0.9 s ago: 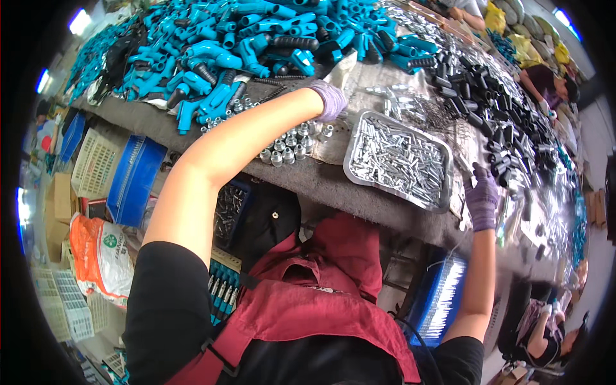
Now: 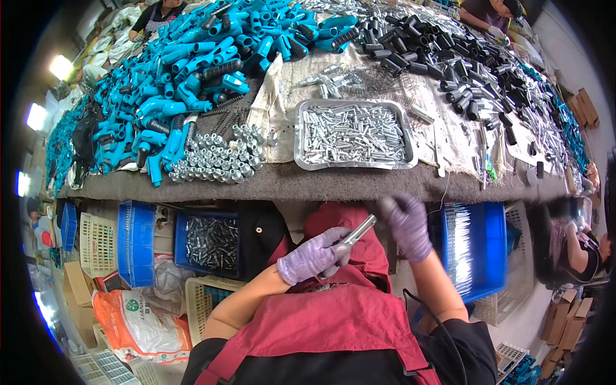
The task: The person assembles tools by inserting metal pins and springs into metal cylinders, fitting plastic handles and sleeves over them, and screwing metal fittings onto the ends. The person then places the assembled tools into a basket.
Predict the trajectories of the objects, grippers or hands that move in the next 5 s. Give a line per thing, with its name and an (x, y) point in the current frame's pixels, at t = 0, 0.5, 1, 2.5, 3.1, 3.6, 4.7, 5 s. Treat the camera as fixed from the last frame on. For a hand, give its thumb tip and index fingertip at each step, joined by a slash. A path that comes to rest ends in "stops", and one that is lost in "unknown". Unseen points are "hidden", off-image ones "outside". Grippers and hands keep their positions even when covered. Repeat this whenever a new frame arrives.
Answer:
slotted metal cylinder: (354, 236) (327, 239) (357, 260) (371, 246) (342, 235) (343, 245) (347, 241) (336, 230)
coil spring: hidden hidden (383, 247) (390, 232) (358, 211) (361, 229) hidden hidden
metal plunger pin with thin rod: hidden hidden hidden (407, 241) (366, 238) (415, 211) (361, 226) hidden
left hand: (351, 249)/(354, 243) (323, 242)/(333, 235) (354, 268)/(352, 264) (359, 241)/(370, 248) (339, 260)/(345, 233) (335, 251)/(345, 245) (333, 251)/(343, 243) (319, 236)/(335, 235)
right hand: (388, 195)/(387, 196) (427, 114)/(430, 107) (404, 220)/(400, 221) (428, 247)/(421, 242) (381, 231)/(368, 229) (433, 202)/(424, 196) (369, 219)/(361, 217) (357, 207)/(353, 203)

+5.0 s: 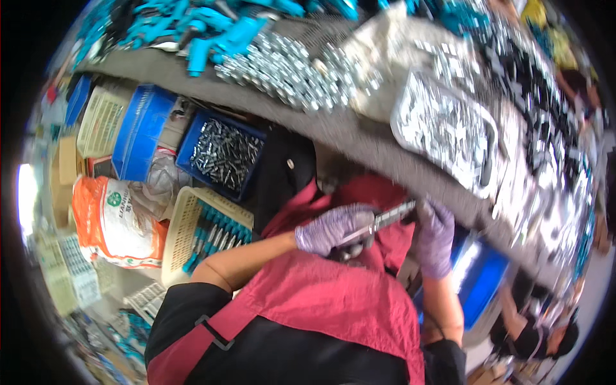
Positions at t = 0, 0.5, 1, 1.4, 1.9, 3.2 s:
slotted metal cylinder: (387, 218) (341, 190) (311, 175) (319, 182) (366, 189) hidden
teal plastic handle: hidden hidden outside outside (430, 147) (380, 200)
left hand: (370, 217)/(381, 219) (330, 202)/(342, 193) (296, 184)/(310, 181) (304, 188)/(318, 184) (347, 189)/(363, 192) (372, 219)/(380, 201)
right hand: (420, 206)/(414, 197) (352, 28)/(349, 20) outside outside (459, 124)/(452, 109) (423, 117)/(426, 108)

